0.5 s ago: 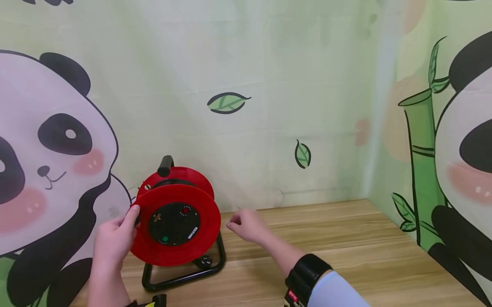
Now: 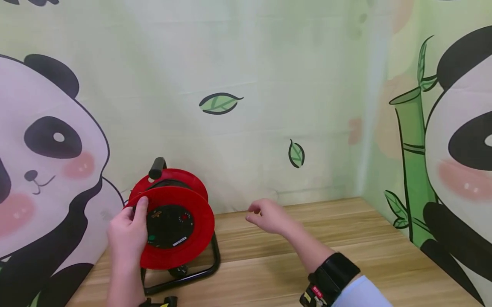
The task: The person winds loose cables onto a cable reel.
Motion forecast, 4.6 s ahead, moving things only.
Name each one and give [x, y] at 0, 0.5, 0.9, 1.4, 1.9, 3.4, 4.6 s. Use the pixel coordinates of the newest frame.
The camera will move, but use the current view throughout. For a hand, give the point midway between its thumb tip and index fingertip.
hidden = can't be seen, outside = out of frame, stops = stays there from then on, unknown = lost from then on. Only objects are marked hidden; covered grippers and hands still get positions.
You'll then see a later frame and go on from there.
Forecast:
left hand: [151, 204] [169, 198] [189, 200] [207, 212] [211, 219] [201, 247] [190, 258]
right hand: [245, 210] [268, 215] [283, 222] [298, 225] stops

